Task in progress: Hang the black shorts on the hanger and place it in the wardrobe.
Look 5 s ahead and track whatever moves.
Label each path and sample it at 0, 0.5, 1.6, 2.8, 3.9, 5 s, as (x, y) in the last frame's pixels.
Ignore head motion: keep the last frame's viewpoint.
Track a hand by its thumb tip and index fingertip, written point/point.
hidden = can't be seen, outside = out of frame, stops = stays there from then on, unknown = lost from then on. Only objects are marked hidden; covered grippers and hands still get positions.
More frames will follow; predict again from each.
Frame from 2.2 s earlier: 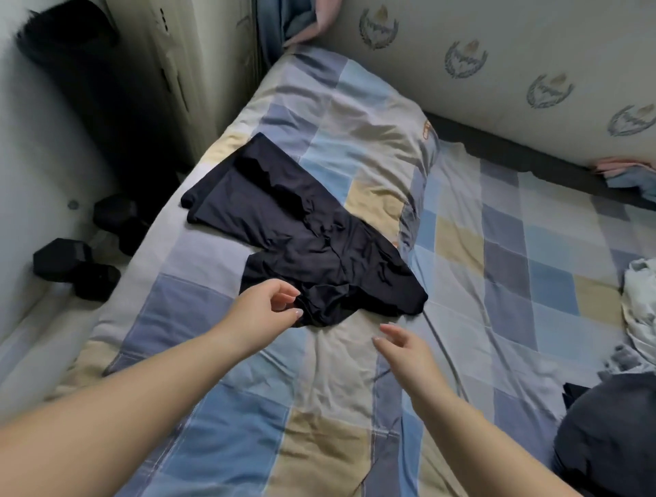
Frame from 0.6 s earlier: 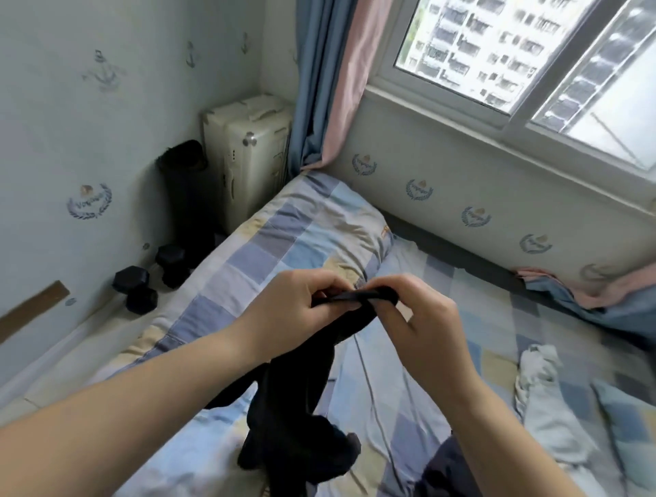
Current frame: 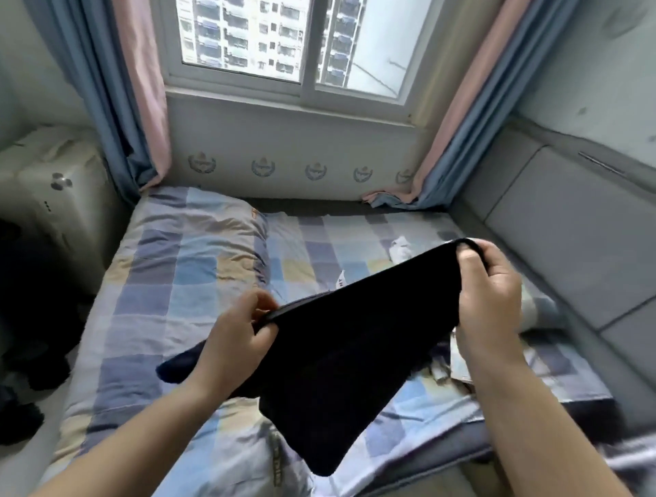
plain black garment: (343, 354) outside hidden hidden hidden hidden
left hand: (272, 323)/(279, 310) (507, 407)/(499, 398) unknown
right hand: (463, 247)/(448, 243) outside unknown

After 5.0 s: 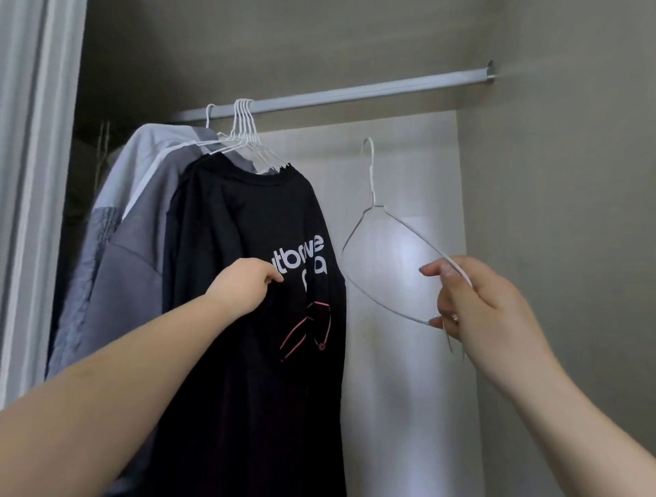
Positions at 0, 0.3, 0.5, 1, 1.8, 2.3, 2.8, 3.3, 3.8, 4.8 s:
plain black garment: (251, 410) (220, 458) (207, 479) (220, 496) outside outside outside outside outside (378, 483)
white wire hanger: (395, 261) (357, 315) (342, 346) (351, 358) (328, 369) (336, 384) (299, 377) (350, 415) (360, 413) (356, 318)
left hand: (261, 277)/(282, 276) (226, 308)/(258, 305) (215, 316)/(248, 313) (246, 328)/(276, 328) (310, 289)/(308, 314) (316, 300)/(314, 321) (277, 314)/(270, 332) (353, 366)/(337, 379) (311, 387)/(300, 395) (333, 303)/(332, 299)
right hand: (447, 265)/(419, 273) (455, 307)/(422, 323) (460, 344)/(435, 366) (484, 387)/(452, 397) (434, 420)/(397, 433) (340, 475)/(328, 447) outside (389, 464)/(397, 452) (425, 475)/(438, 478) (358, 348)/(348, 349)

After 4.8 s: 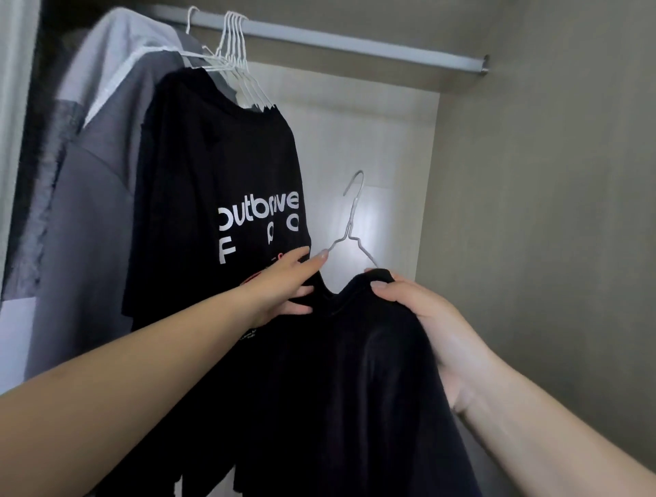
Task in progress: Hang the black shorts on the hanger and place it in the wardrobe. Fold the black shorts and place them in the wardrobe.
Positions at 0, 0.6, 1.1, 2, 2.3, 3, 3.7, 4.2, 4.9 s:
plain black garment: (343, 400) (304, 281) (256, 186) (229, 208) (256, 200) hidden hidden hidden hidden
white wire hanger: (348, 264) (316, 122) (272, 49) (257, 84) (263, 84) hidden hidden hidden hidden
left hand: (329, 249)/(316, 247) (299, 149)/(310, 141) (247, 100)/(268, 88) (213, 140)/(203, 97) (177, 138)/(164, 98) unknown
right hand: (362, 287)/(356, 286) (278, 147)/(283, 141) (243, 55)/(245, 61) (209, 67)/(209, 73) (156, 65)/(173, 38) unknown

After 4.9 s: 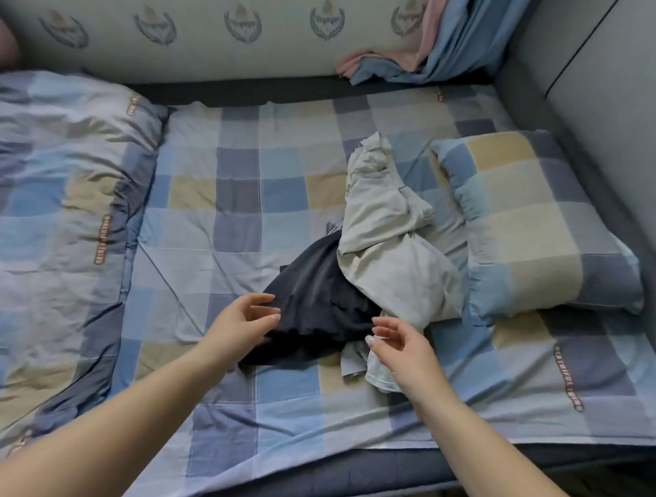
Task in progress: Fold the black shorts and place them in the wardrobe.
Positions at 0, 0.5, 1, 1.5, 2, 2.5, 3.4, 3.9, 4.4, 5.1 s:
black cargo shorts: (313, 302) (313, 302) (294, 307) (255, 315) (118, 280) outside hidden hidden hidden outside
left hand: (276, 314)/(275, 297) (258, 342)/(246, 323) (250, 349)/(245, 329) (262, 321)/(239, 277) (125, 146)/(109, 190) outside unknown
right hand: (364, 338)/(368, 321) (310, 342)/(310, 313) (306, 318)/(307, 319) (257, 280)/(256, 285) (169, 209)/(176, 205) outside unknown

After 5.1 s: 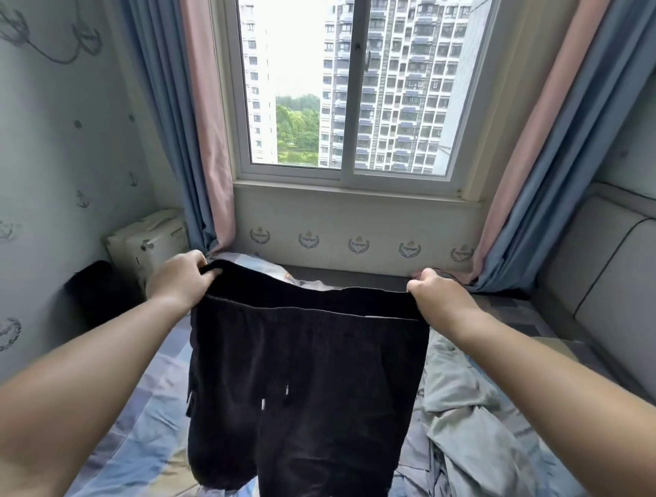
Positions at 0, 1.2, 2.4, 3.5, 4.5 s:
black cargo shorts: (302, 384) (303, 389) outside (346, 471) (351, 467)
left hand: (220, 264)/(204, 271) (207, 288)/(208, 286) outside/(215, 453) (301, 386)/(295, 387) (321, 418)/(314, 400)
right hand: (435, 297)/(420, 294) (425, 305)/(406, 294) (576, 443)/(568, 439) (406, 399)/(402, 393) (362, 415)/(362, 400)

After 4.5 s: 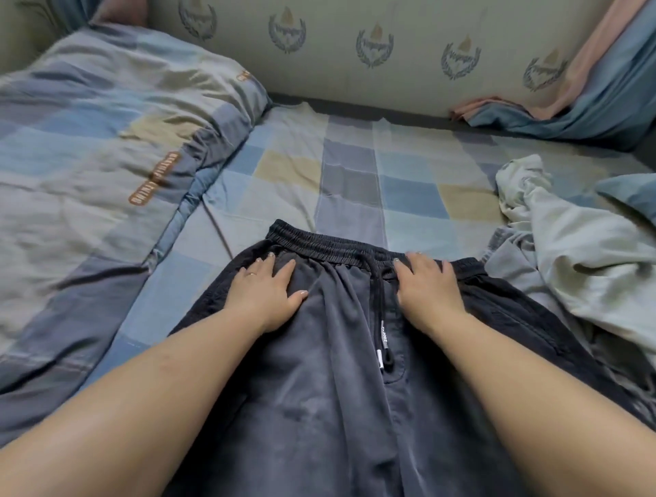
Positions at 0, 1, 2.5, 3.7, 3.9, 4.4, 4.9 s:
black cargo shorts: (374, 384) (389, 438) outside outside outside outside outside
left hand: (304, 287)/(290, 254) outside outside outside outside outside outside
right hand: (400, 281)/(397, 255) (228, 311)/(212, 303) outside outside outside outside outside

